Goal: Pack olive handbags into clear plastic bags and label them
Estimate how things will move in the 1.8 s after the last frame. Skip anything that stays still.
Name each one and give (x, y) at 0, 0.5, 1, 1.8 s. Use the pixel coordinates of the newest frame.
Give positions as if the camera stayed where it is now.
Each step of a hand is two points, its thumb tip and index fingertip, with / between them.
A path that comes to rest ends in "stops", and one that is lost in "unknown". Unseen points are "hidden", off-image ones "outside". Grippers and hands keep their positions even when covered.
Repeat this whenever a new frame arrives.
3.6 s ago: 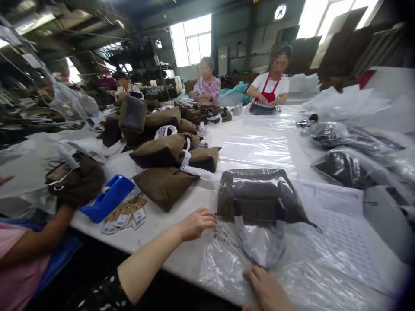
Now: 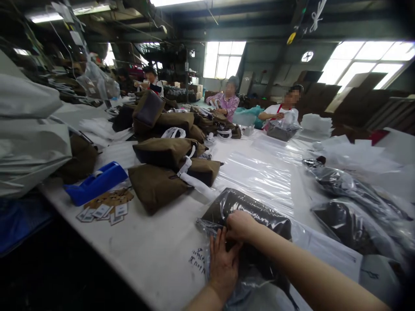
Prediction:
olive handbag in clear plastic bag: (251, 225) (249, 227) (253, 229) (247, 276)
left hand: (233, 253)/(242, 240) (234, 249)/(232, 230) outside/(229, 298) (183, 300)/(186, 290)
right hand: (227, 232)/(229, 232) (292, 232)/(280, 213) outside (250, 297)/(253, 300)

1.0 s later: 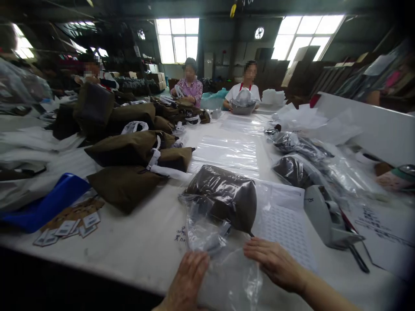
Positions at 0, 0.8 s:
olive handbag in clear plastic bag: (222, 197) (219, 233)
left hand: outside/(207, 255) (167, 273)/(171, 265)
right hand: (253, 267)/(241, 256) (223, 247)/(225, 248)

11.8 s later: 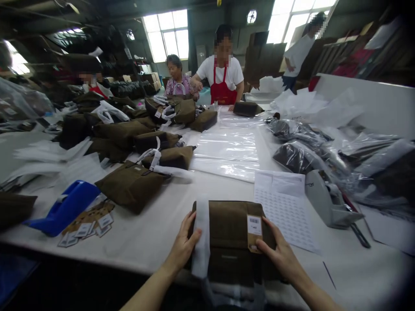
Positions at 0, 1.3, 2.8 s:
olive handbag with wrapped handles: (228, 240) hidden (231, 204)
clear plastic bag: hidden (226, 147) (226, 158)
left hand: (198, 230)/(194, 213) (212, 164)/(213, 163) (211, 187)/(202, 183)
right hand: (260, 239)/(264, 219) (229, 162)/(221, 150) (256, 186)/(253, 187)

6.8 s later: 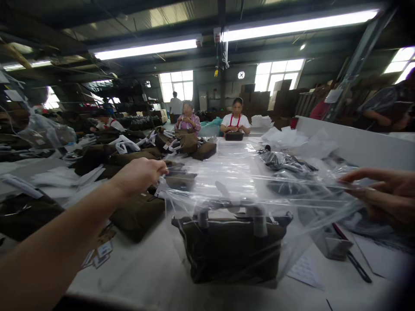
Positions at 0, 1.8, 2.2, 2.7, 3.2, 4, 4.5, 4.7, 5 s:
olive handbag with wrapped handles: (232, 248) (223, 217) (222, 231) (216, 223) stops
clear plastic bag: (243, 225) (225, 234) (222, 251) (214, 238) stops
white sheet of labels: (303, 263) (303, 263) (303, 263) (303, 263) (286, 221) (287, 217) (288, 211) stops
left hand: (167, 170)/(162, 173) (185, 226)/(178, 238) (171, 263)/(180, 264) (236, 206)/(238, 205) (260, 205)/(258, 207) (259, 201)/(255, 199) (303, 228)/(303, 226) (304, 230)/(302, 226) (305, 231)/(301, 227)

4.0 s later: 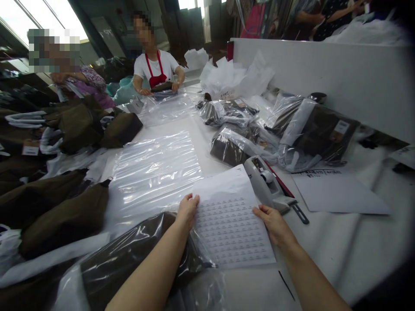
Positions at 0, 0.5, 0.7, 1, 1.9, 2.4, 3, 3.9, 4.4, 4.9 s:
white sheet of labels: (230, 220) (228, 214) (228, 212) (227, 212) (229, 215) (225, 221) (225, 215) (220, 214) stops
small label sticker: hidden hidden hidden hidden hidden (238, 250) (242, 249) outside (54, 304) (68, 289)
left hand: (199, 195)/(195, 192) (251, 227)/(250, 222) (252, 231)/(249, 224) (253, 237)/(249, 229) (246, 246)/(245, 242) (232, 253)/(240, 252) (239, 251)/(242, 250) outside outside outside/(62, 308)
right hand: (252, 209)/(251, 209) (253, 222)/(250, 225) (252, 225)/(253, 230) (253, 231)/(248, 233) (248, 240)/(247, 253) (241, 252)/(239, 260) (246, 249)/(246, 255) outside/(170, 304) (49, 302)/(74, 295) (80, 268)/(83, 281)

